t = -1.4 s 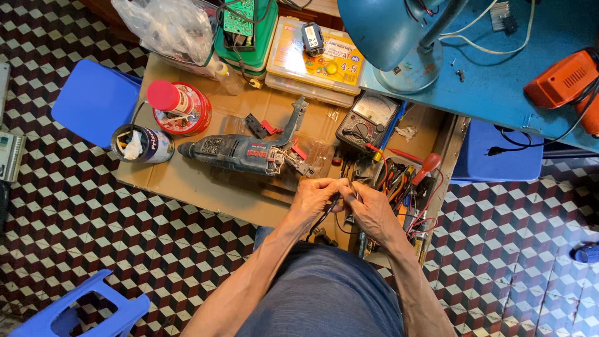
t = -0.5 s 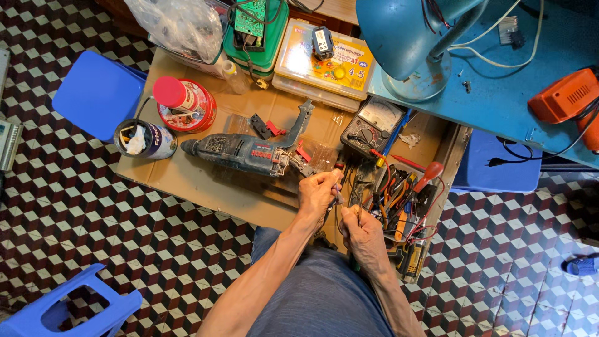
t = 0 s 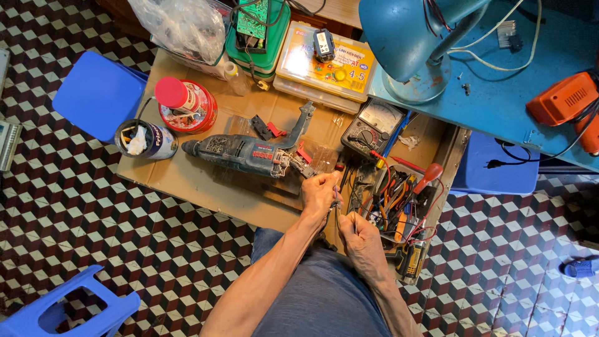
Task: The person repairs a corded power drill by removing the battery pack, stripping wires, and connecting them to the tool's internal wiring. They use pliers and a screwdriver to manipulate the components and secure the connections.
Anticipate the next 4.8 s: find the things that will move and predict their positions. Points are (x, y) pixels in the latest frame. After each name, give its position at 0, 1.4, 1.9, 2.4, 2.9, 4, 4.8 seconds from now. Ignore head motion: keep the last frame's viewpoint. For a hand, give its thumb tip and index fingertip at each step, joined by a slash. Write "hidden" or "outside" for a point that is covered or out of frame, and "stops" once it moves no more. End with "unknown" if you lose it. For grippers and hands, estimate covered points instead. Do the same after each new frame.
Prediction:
black power cord with exposed wires: (337, 200) (331, 208) (324, 207) (337, 198) (334, 202) (341, 188) (343, 197)
left hand: (337, 172)/(341, 179) (329, 186)/(339, 187) (331, 187)/(341, 185) (340, 195)/(339, 188) (345, 201)/(345, 196) (338, 188)/(333, 187) (341, 195)/(340, 196)
right hand: (341, 216)/(344, 236) (338, 211)/(338, 226) (365, 198)/(360, 204) (351, 196)/(346, 198) (365, 191)/(359, 203) (357, 196)/(358, 193) (344, 201)/(355, 195)

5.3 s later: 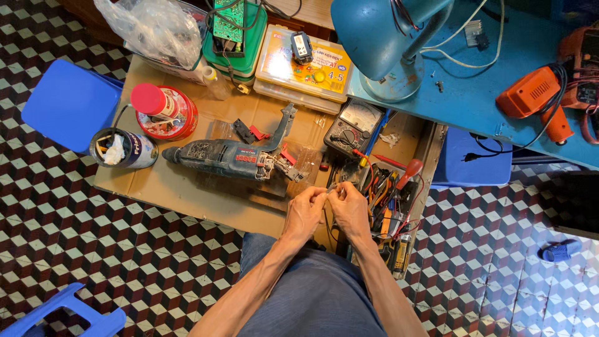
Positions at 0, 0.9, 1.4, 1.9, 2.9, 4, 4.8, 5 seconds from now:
black power cord with exposed wires: (328, 192) (322, 204) (320, 209) (323, 196) (318, 212) (315, 206) (324, 206) (330, 195)
left hand: (324, 194)/(325, 191) (320, 191)/(317, 191) (317, 189)/(319, 193) (319, 189)/(318, 194) (317, 190)/(321, 194) (311, 173)/(318, 180) (316, 180)/(311, 171) (332, 197)/(329, 187)
right hand: (331, 191)/(336, 194) (327, 187)/(326, 192) (327, 190)/(327, 185) (327, 191)/(329, 190) (341, 185)/(331, 184) (327, 213)/(328, 209) (358, 181)/(356, 184) (353, 179)/(352, 181)

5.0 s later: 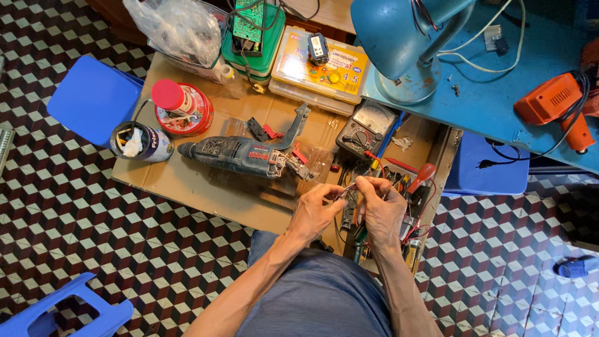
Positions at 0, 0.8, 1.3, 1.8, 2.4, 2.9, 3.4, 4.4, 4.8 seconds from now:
black power cord with exposed wires: (338, 196) (330, 204) (331, 209) (329, 210) (329, 212) (330, 216) (324, 214) (328, 208) (332, 209)
green-handled pliers: (360, 234) (362, 231) (358, 229) (365, 232) (356, 233) (348, 229) (353, 235) hidden hidden
left hand: (340, 198)/(337, 188) (320, 186)/(328, 192) (331, 196)/(334, 195) (330, 198)/(335, 200) (333, 200)/(335, 196) (335, 200)/(337, 198) (330, 198)/(332, 197) (335, 198)/(338, 201) (334, 197)/(342, 198)
right hand: (362, 180)/(360, 183) (358, 178)/(355, 186) (353, 174)/(348, 182) (343, 187)/(339, 188) (352, 184)/(347, 193) (355, 184)/(350, 189) (348, 186)/(348, 196) (353, 178)/(352, 191) (358, 174)/(355, 189)

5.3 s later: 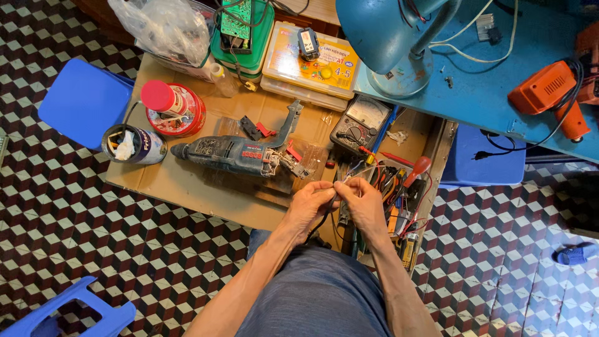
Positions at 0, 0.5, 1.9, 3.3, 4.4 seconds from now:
black power cord with exposed wires: (329, 206) (324, 203) (330, 183) (328, 178) (331, 195)
green-handled pliers: hidden (359, 220) (354, 222) (347, 224) hidden
right hand: (342, 182)/(343, 191) (364, 167)/(359, 174) (348, 170)/(349, 182) (348, 173)/(339, 174) (345, 172)/(345, 173)

